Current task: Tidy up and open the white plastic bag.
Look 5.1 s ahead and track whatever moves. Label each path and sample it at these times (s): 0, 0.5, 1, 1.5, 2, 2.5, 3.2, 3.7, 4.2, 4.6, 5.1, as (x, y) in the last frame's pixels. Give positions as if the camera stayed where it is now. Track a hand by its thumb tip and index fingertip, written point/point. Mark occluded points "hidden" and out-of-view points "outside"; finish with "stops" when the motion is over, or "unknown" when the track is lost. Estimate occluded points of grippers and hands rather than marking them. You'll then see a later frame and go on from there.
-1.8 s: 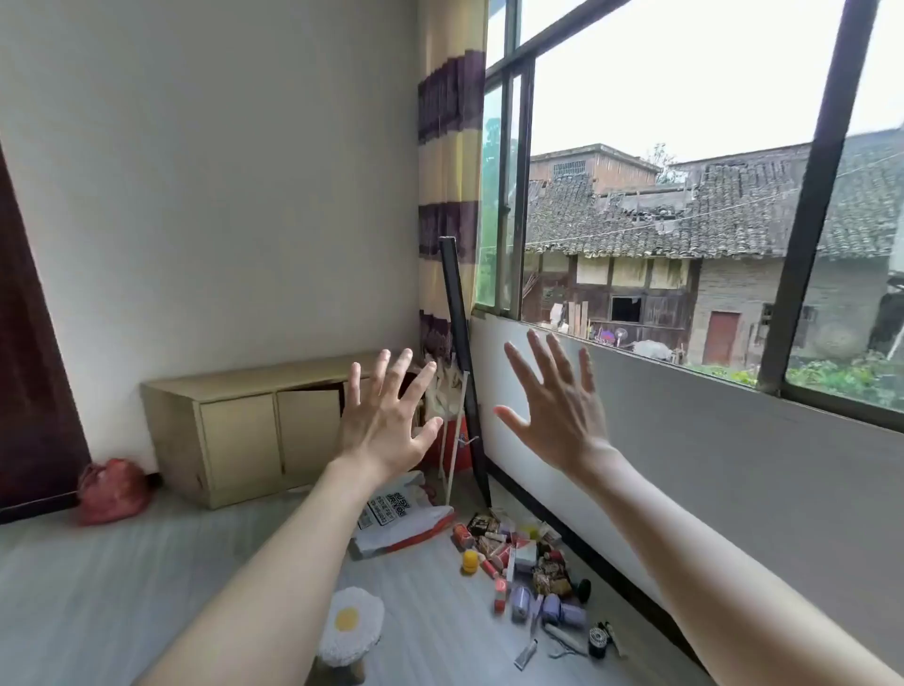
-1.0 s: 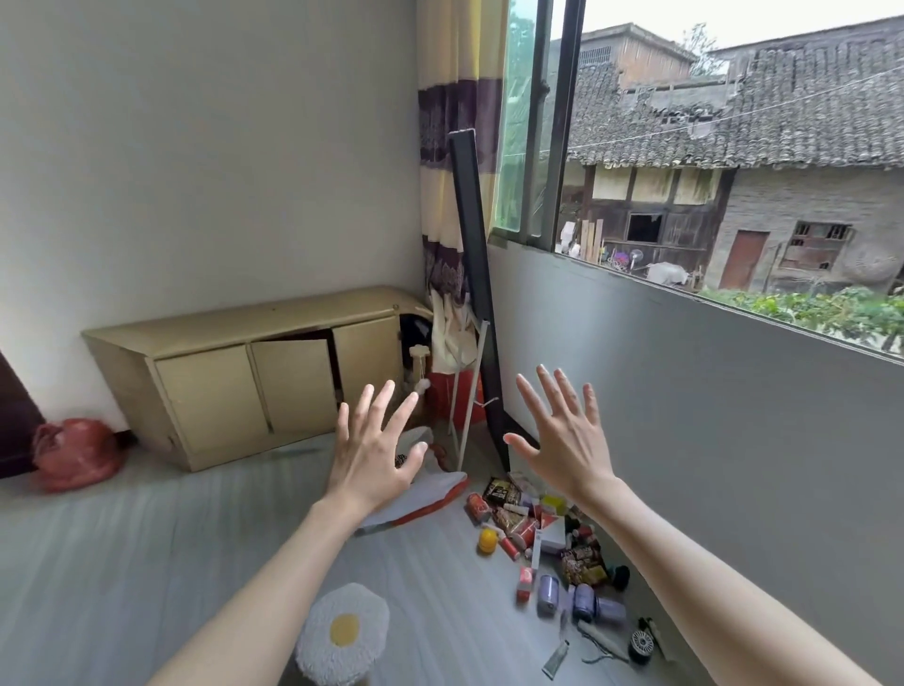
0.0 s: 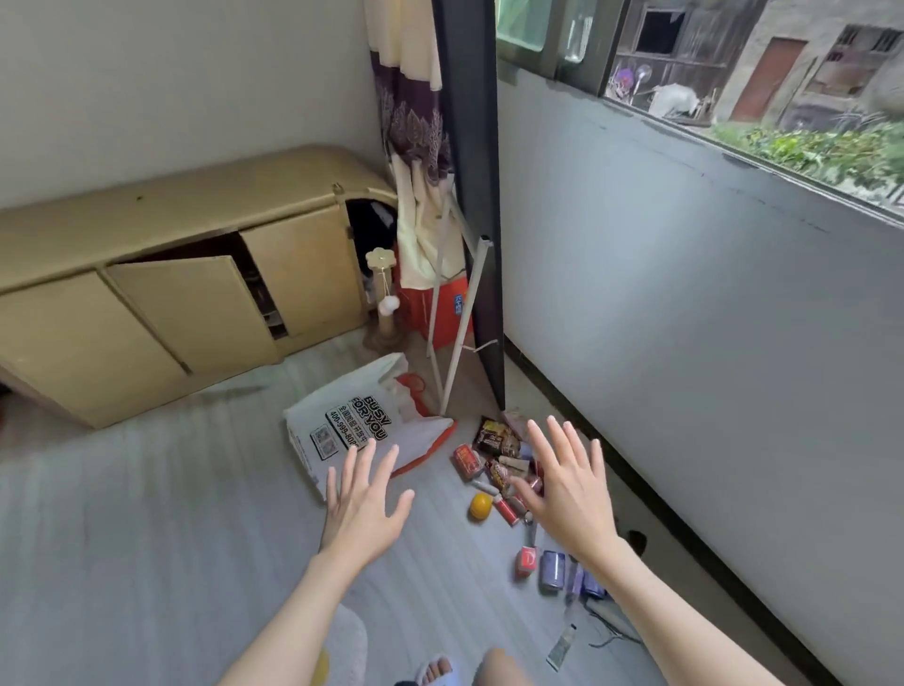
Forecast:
white printed plastic bag: (360, 421) (360, 421) (360, 421) (360, 421) (363, 430) (375, 436) (408, 429) (432, 443) (414, 438) (419, 432) (394, 422)
left hand: (407, 490)/(392, 438) (422, 411)/(411, 388) (417, 405)/(423, 394) (396, 436)/(401, 430) (412, 438)/(413, 418) (388, 408)/(391, 402) (407, 392)/(413, 369) (439, 413)/(436, 416) (426, 397)/(428, 402) (401, 372)/(404, 371) (413, 384)/(414, 383)
right hand: (510, 476)/(532, 423) (499, 412)/(520, 382) (470, 415)/(491, 392) (435, 445)/(453, 432) (431, 425)/(436, 430) (412, 387)/(411, 397) (444, 385)/(441, 375) (495, 410)/(498, 412) (462, 422)/(457, 421) (484, 420)/(479, 420) (436, 409)/(442, 407)

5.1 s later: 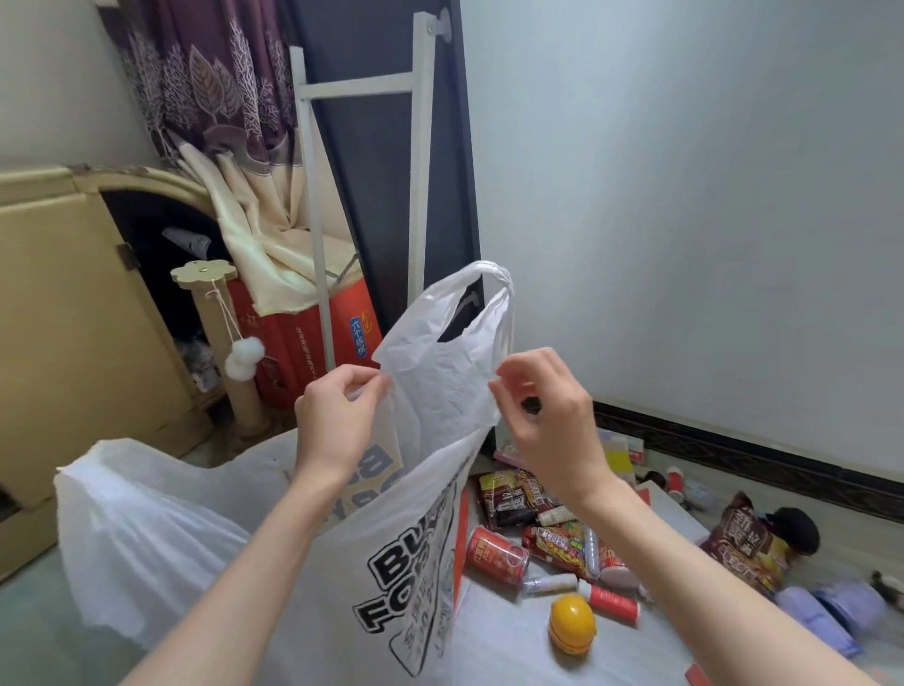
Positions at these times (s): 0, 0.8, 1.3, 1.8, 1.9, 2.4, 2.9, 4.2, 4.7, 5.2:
white printed plastic bag: (353, 530) (429, 554) (469, 550) (434, 527) (422, 523) (398, 546) (446, 565) (437, 564) stops
left hand: (386, 370)/(387, 370) (414, 394)/(423, 396) (450, 404)/(436, 410) (397, 390)/(391, 401) (402, 400)/(396, 411) (367, 385)/(386, 377) (483, 426)/(472, 362) (460, 423)/(446, 370) (425, 409)/(431, 405) (454, 420)/(461, 412)
right hand: (489, 379)/(495, 371) (476, 383)/(482, 409) (469, 401)/(488, 395) (451, 468)/(473, 423) (466, 450)/(480, 439) (536, 387)/(524, 389) (513, 360)/(500, 365) (525, 380)/(512, 392) (538, 411)/(535, 419) (544, 407)/(531, 396)

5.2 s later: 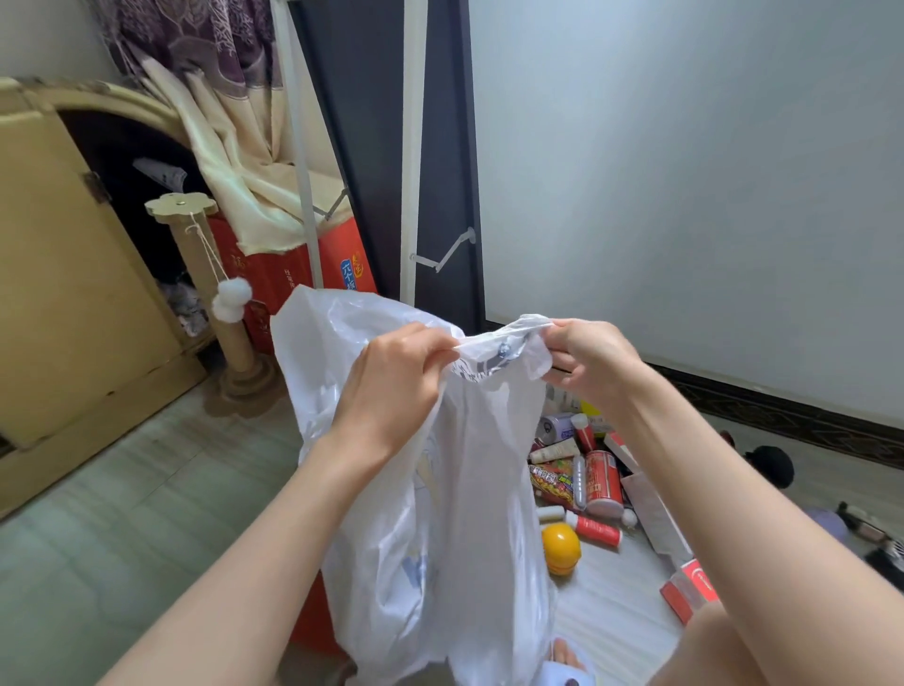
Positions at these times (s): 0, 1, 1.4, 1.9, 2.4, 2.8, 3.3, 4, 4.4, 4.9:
white printed plastic bag: (431, 495) (500, 533) (472, 523) (409, 518) (462, 510) (458, 516) (467, 509) (474, 524) (471, 511) (445, 514)
left hand: (452, 348)/(458, 342) (485, 368)/(486, 368) (409, 334)/(412, 337) (419, 330)/(421, 337) (353, 336)/(360, 344) (339, 339)/(351, 343) (469, 370)/(467, 324) (421, 343)/(433, 360) (442, 358)/(439, 369) (406, 336)/(413, 342)
right hand: (542, 340)/(530, 328) (508, 318)/(511, 345) (505, 326)/(504, 331) (441, 396)/(450, 353) (510, 344)/(502, 345) (533, 363)/(529, 375) (522, 312)/(528, 341) (520, 373)/(510, 373) (510, 363)/(526, 383) (445, 376)/(449, 364)

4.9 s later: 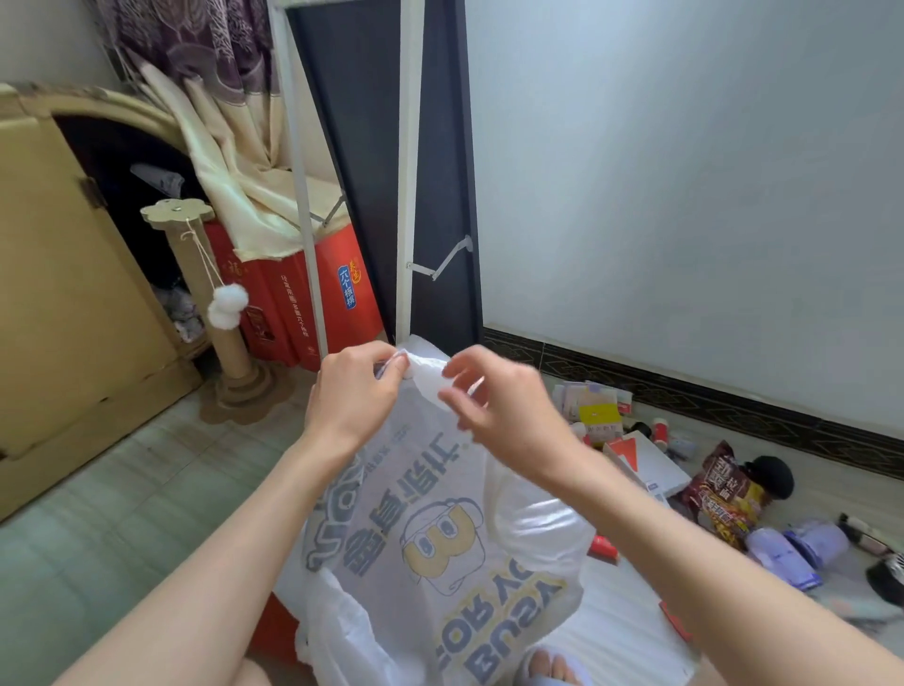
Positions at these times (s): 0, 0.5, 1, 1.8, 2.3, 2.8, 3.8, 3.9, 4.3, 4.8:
white printed plastic bag: (438, 530) (444, 510) (442, 498) (462, 476) (450, 456) (476, 475) (475, 493) (473, 490) (460, 497) (459, 492)
left hand: (400, 347)/(407, 354) (423, 348)/(431, 348) (377, 340)/(387, 328) (385, 339)/(391, 351) (384, 321)/(387, 336) (289, 333)/(301, 339) (403, 317)/(407, 327) (375, 317)/(385, 326) (329, 328)/(341, 336) (392, 346)/(380, 354)
right hand: (438, 389)/(443, 376) (464, 386)/(482, 332) (489, 340)/(494, 347) (550, 297)/(540, 297) (505, 375)/(521, 301) (581, 328)/(569, 332) (477, 380)/(493, 373) (496, 376)/(519, 397) (514, 327)/(534, 356) (534, 324)/(540, 333)

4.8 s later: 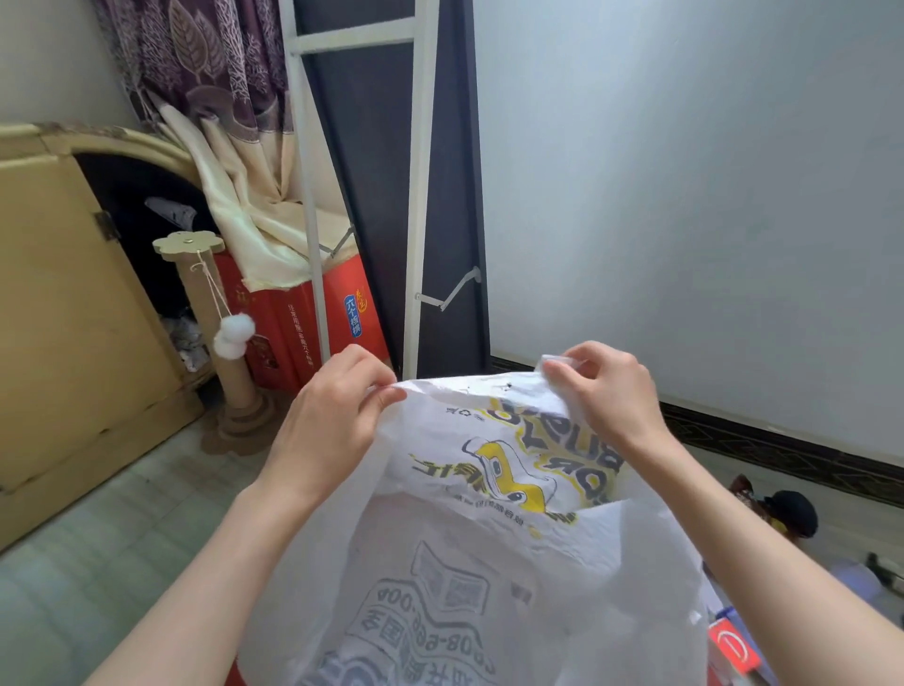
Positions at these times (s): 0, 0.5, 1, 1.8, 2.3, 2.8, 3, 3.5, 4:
white printed plastic bag: (473, 537) (422, 539) (432, 530) (453, 545) (414, 553) (461, 543) (455, 547) (439, 560) (422, 558)
left hand: (404, 381)/(391, 390) (354, 359)/(367, 368) (342, 382)/(355, 400) (397, 373)/(405, 381) (348, 379)/(343, 396) (425, 392)/(426, 403) (411, 387)/(413, 395) (387, 435)/(381, 436) (351, 389)/(358, 398)
right hand: (548, 358)/(554, 367) (432, 445)/(459, 410) (525, 380)/(518, 390) (472, 406)/(499, 379) (507, 399)/(496, 397) (501, 379)/(511, 390) (469, 423)/(500, 400) (521, 409)/(516, 415) (515, 403)/(510, 413)

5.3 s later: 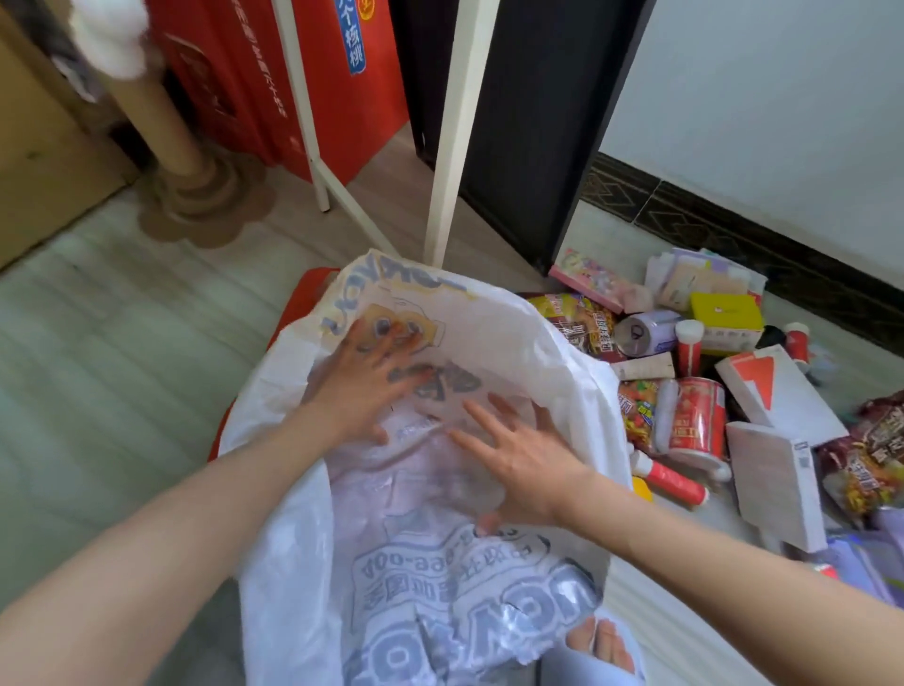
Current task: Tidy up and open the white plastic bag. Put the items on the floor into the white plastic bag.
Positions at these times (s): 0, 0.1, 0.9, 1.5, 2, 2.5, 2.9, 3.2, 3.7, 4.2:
white printed plastic bag: (431, 481) (423, 481) (420, 494) (410, 484) (389, 459) stops
round orange ball: (641, 489) (641, 489) (641, 489) (641, 489) (641, 489) (641, 489) (631, 507) (719, 536) (428, 474) (396, 469)
small red and white box: (823, 571) (823, 571) (823, 571) (823, 571) (823, 571) (823, 571) (802, 589) (824, 574) (557, 512) (450, 490)
left hand: (392, 429)/(436, 356) (369, 401)/(419, 343) (370, 497)/(407, 409) (380, 435)/(405, 397) (703, 587)/(742, 487) (633, 580)/(692, 531) (625, 526)/(655, 486) (738, 578)/(746, 491) (440, 522)/(430, 435) (400, 490)/(391, 437)
right hand: (479, 521)/(445, 419) (494, 539)/(452, 437) (441, 476)/(413, 393) (428, 482)/(416, 408) outside (826, 617)/(866, 580) (794, 588)/(825, 555) (823, 575)/(861, 525) (555, 518)/(558, 445) (456, 482)/(448, 445)

